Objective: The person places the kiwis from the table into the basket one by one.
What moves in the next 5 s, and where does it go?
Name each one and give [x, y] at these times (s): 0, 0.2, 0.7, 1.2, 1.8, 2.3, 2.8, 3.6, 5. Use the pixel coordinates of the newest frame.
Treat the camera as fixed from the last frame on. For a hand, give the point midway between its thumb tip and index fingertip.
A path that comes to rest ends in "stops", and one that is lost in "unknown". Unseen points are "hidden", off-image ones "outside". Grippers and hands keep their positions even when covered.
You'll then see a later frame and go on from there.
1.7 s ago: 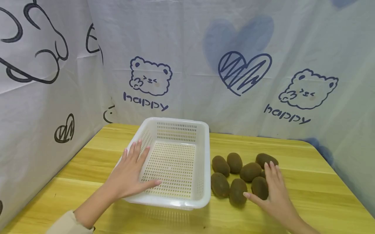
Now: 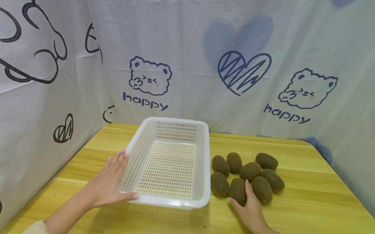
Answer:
brown kiwi: [237, 191] [238, 191] [239, 190] [242, 179] [230, 164] [203, 160] [177, 172] [171, 191] [177, 193]
left hand: [135, 170] [132, 170] [128, 171] stops
right hand: [234, 184] [234, 185] [236, 184] [238, 174] [226, 159] [200, 156] [175, 168] [171, 188] [195, 163]

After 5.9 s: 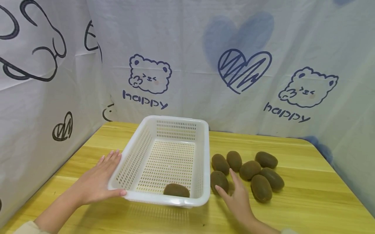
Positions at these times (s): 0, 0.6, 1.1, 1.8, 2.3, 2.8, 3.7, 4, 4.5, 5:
brown kiwi: [219, 182] [219, 182] [220, 183] [221, 182] [224, 177] [226, 164] [204, 152] [192, 153] [178, 163] [174, 172]
right hand: [220, 173] [219, 179] [217, 178] [217, 177] [222, 173] [225, 160] [204, 149] [193, 150] [177, 159] [173, 168]

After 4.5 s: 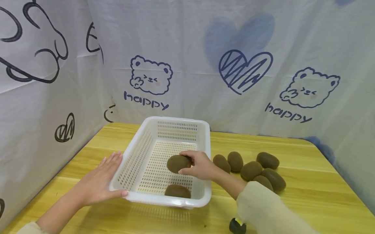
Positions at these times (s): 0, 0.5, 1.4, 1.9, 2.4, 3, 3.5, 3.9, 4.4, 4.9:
brown kiwi: [179, 164] [175, 173] [183, 176] stops
right hand: [178, 160] [174, 169] [179, 171] [185, 154] [206, 146] [219, 154] [219, 158] [217, 160] stops

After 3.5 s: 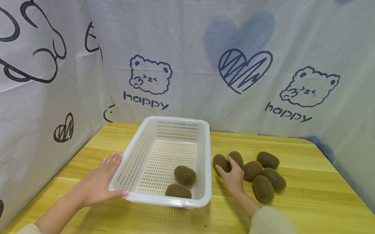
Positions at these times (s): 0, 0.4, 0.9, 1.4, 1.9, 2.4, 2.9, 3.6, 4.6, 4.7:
brown kiwi: [221, 164] [220, 164] [219, 164] [219, 164] [219, 163] [223, 153] [224, 142] [204, 144] [187, 155] [186, 156]
right hand: [219, 158] [217, 160] [216, 161] [215, 161] [216, 160] [221, 150] [222, 140] [204, 143] [185, 152] [185, 154]

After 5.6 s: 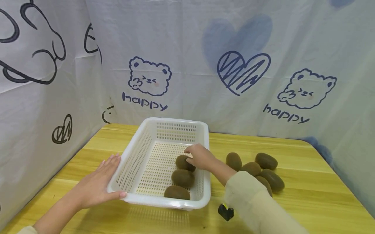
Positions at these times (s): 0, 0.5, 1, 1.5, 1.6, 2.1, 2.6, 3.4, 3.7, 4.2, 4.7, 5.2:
brown kiwi: [233, 162] [233, 162] [233, 162] [233, 162] [233, 161] [233, 161] [231, 160] [224, 160] stops
right hand: [185, 155] [197, 143] [211, 146] [224, 151] [226, 152] [228, 154] [225, 155] [219, 156] [219, 156] [217, 157] [217, 156] [221, 155]

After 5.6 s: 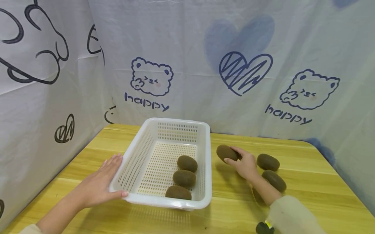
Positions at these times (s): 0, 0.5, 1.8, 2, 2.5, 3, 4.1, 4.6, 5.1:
brown kiwi: [227, 154] [221, 149] [172, 165] [164, 171] [155, 180] [152, 188] stops
right hand: [225, 151] [219, 147] [171, 161] [164, 166] [154, 177] [152, 183] [177, 166] [203, 163] [231, 167]

